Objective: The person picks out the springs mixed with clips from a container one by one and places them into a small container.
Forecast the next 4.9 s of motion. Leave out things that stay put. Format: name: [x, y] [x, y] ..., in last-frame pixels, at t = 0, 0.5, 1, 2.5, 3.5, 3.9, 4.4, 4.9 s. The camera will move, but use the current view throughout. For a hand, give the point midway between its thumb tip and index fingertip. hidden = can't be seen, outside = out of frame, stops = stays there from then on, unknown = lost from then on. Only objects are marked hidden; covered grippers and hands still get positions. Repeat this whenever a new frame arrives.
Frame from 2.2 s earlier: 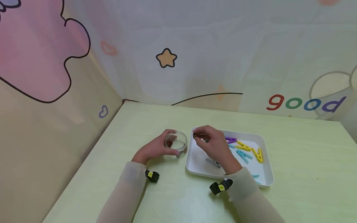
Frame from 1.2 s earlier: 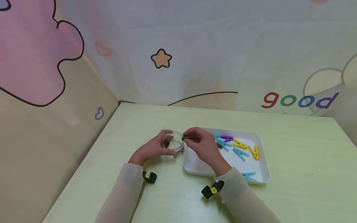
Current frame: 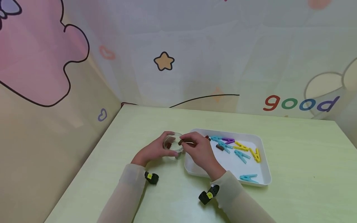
brown spring: [180, 142] [180, 143] [180, 144] [169, 144] stops
right hand: [182, 138] [182, 140] [182, 141] [185, 139] [189, 133] [192, 131] [195, 127] [199, 125]

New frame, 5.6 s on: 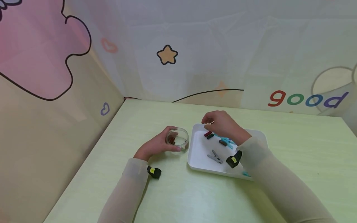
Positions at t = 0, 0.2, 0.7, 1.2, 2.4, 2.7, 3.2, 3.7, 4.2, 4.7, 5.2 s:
right hand: [204, 125] [204, 126] [205, 128] [206, 131] [207, 135] [207, 135] [208, 135] [208, 135] [208, 137] [208, 137] [205, 137]

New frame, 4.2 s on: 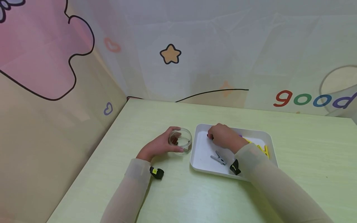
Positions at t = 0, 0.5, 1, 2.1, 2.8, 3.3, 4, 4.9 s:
dark green spring: [212, 138] [211, 137] [210, 136] [205, 134] [201, 134] [199, 133] [196, 131] [196, 130]
right hand: [212, 138] [211, 138] [208, 137] [203, 134] [198, 134] [194, 132] [192, 132] [192, 130]

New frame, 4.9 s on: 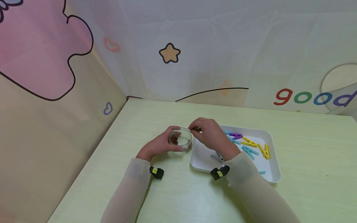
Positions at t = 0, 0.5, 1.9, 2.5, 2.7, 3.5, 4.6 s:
dark green spring: [196, 129] [194, 130] [187, 133] [186, 135] [186, 136] [186, 137] [183, 144]
right hand: [191, 130] [189, 130] [187, 130] [186, 132] stops

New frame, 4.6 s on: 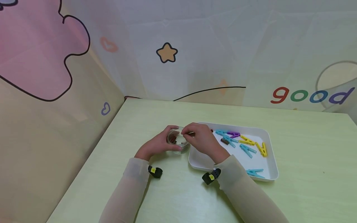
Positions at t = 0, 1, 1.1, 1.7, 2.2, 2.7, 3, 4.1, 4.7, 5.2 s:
right hand: [185, 134] [187, 131] [187, 130] [191, 126] [198, 121] [205, 120] [208, 120] [216, 128] [217, 131] [218, 133]

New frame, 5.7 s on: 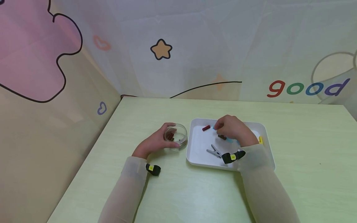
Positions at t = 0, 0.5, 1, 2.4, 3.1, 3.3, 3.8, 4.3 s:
dark brown spring: [222, 137] [220, 138] [219, 139] [212, 128] [208, 123] [207, 123] [199, 126] [192, 127]
right hand: [216, 130] [215, 133] [215, 136] [209, 132] [204, 125] [203, 123] [197, 122] [192, 123]

